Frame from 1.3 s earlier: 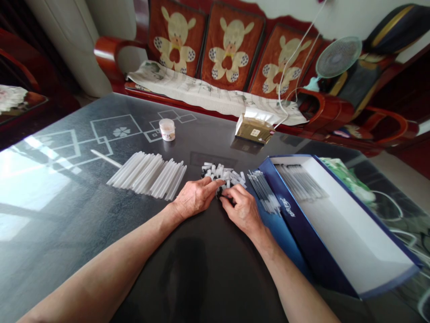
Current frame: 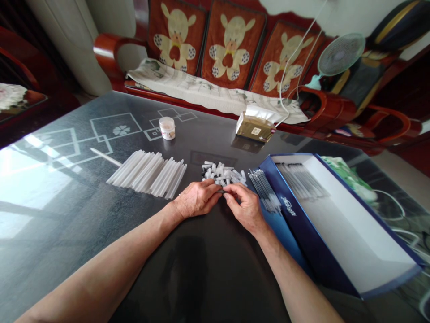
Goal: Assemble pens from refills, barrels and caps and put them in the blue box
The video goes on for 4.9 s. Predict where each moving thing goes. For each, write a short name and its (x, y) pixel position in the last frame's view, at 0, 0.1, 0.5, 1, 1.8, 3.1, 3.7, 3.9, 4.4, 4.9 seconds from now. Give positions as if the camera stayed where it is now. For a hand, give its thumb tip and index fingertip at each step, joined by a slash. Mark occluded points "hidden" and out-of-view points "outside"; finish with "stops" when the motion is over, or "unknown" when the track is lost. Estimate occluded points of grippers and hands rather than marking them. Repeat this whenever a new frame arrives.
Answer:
translucent pen barrel: (221, 190) (221, 190) (203, 189) (203, 189) (204, 189) (204, 190) (221, 169) (211, 176) (220, 175) (223, 182)
left hand: (220, 194)/(221, 191) (220, 195)/(222, 191) (221, 195)/(224, 191) (221, 195)/(223, 192) (222, 196)/(224, 193) (223, 198)/(224, 196) (215, 178)/(214, 181) (213, 172)/(212, 180) (216, 182)/(222, 175) (219, 188)/(226, 180)
right hand: (228, 194)/(224, 192) (227, 195)/(225, 191) (228, 193)/(226, 193) (229, 195)/(228, 194) (229, 196)/(228, 198) (230, 195)/(230, 204) (240, 184)/(237, 189) (222, 198)/(221, 202) (230, 187)/(228, 179) (242, 182)/(238, 172)

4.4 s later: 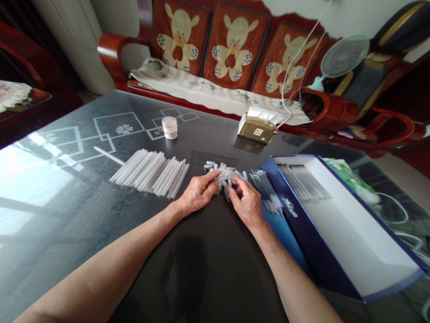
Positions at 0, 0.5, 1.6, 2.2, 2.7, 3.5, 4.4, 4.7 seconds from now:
translucent pen barrel: (222, 175) (225, 182) (222, 188) (224, 191) (226, 191) (254, 178) (300, 182) hidden
translucent pen cap: (234, 178) (243, 179) (235, 188) (230, 191) (232, 192) (273, 185) hidden hidden
left hand: (218, 182)/(224, 176) (221, 189)/(228, 181) (222, 191)/(225, 195) (223, 195)/(219, 197) (220, 192)/(220, 193) (221, 190)/(224, 168) (198, 173)/(199, 173) (190, 174)/(193, 177)
right hand: (232, 187)/(230, 179) (244, 182)/(240, 173) (237, 190)/(232, 184) (234, 189)/(231, 196) (232, 187)/(229, 197) (276, 186)/(272, 187) (310, 176)/(306, 173) (250, 193)/(241, 190)

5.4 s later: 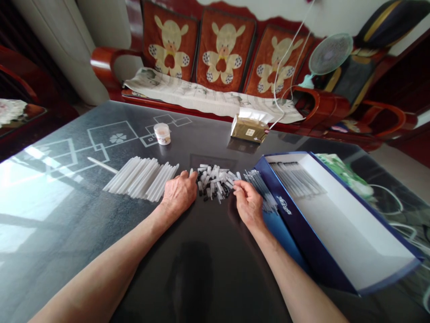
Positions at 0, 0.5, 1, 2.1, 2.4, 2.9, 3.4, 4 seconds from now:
translucent pen barrel: (191, 172) (210, 180) (219, 183) (218, 182) (217, 184) (218, 185) (197, 194) (218, 187)
thin pen refill: hidden hidden hidden (262, 180) (254, 181) (241, 186) hidden hidden
left hand: (193, 181)/(195, 178) (207, 183)/(209, 176) (210, 187)/(213, 183) (204, 190)/(217, 182) (204, 191)/(217, 183) (210, 195)/(223, 185) (214, 193)/(213, 196) (214, 196)/(222, 186)
right hand: (238, 188)/(234, 184) (242, 188)/(236, 184) (251, 189)/(253, 192) (256, 179)/(250, 180) (251, 180)/(245, 181) (235, 188)/(228, 183) (236, 187)/(234, 182) (231, 188)/(232, 188)

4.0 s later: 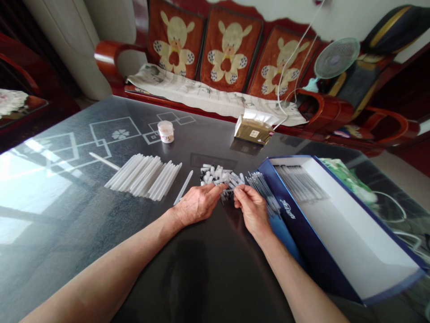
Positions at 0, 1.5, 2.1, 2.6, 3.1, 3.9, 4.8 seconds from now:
translucent pen barrel: (222, 188) (203, 195) stops
left hand: (218, 197)/(226, 187) (220, 199)/(225, 191) (221, 199)/(224, 195) (222, 200)/(226, 196) (223, 202)/(224, 198) stops
right hand: (235, 189)/(236, 190) (229, 197)/(227, 194) (228, 199)/(226, 195) (230, 198)/(228, 200) (230, 200)/(229, 202) (232, 199)/(230, 205) (230, 204)/(229, 204)

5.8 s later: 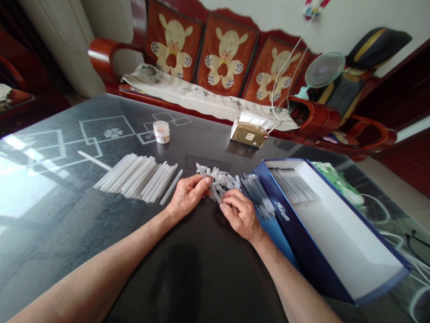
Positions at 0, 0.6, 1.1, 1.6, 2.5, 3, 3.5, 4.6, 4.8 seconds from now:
translucent pen barrel: (209, 182) (214, 178) (216, 183) (218, 190) (218, 195) (218, 199) (218, 199) (301, 178) hidden
translucent pen cap: hidden hidden (239, 187) (237, 185) (229, 193) (226, 200) (228, 199) hidden hidden
small black pen end plug: hidden (252, 195) (233, 243) stops
left hand: (211, 179)/(212, 185) (212, 186)/(216, 178) (214, 190)/(218, 182) (215, 197)/(220, 187) (217, 200)/(221, 192) (217, 202)/(211, 204) (218, 202)/(211, 202) (203, 182)/(208, 174) (202, 183)/(206, 178)
right hand: (224, 204)/(222, 207) (248, 192)/(245, 189) (240, 193)/(237, 190) (238, 192)/(238, 180) (229, 195)/(229, 189) (228, 199)/(224, 199) (225, 199)/(223, 200) (313, 183)/(310, 184) (307, 189)/(305, 191)

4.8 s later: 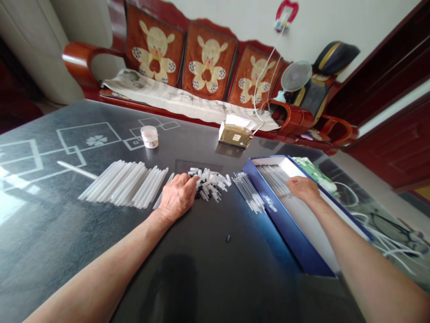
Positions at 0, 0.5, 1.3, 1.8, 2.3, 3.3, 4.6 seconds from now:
translucent pen barrel: (162, 193) (175, 190) (195, 185) (191, 196) (193, 192) (192, 192) (205, 189)
left hand: (194, 185)/(198, 179) (179, 181)/(183, 180) (190, 186)/(194, 182) (203, 196)/(205, 193) (211, 195)/(205, 193) (209, 195)/(206, 192) (198, 180)/(205, 169)
right hand: (290, 182)/(288, 184) (234, 183)/(227, 179) (233, 187)/(228, 184) (232, 187)/(227, 184) (229, 190)/(224, 189) (240, 187)/(238, 186) (239, 186)/(230, 180)

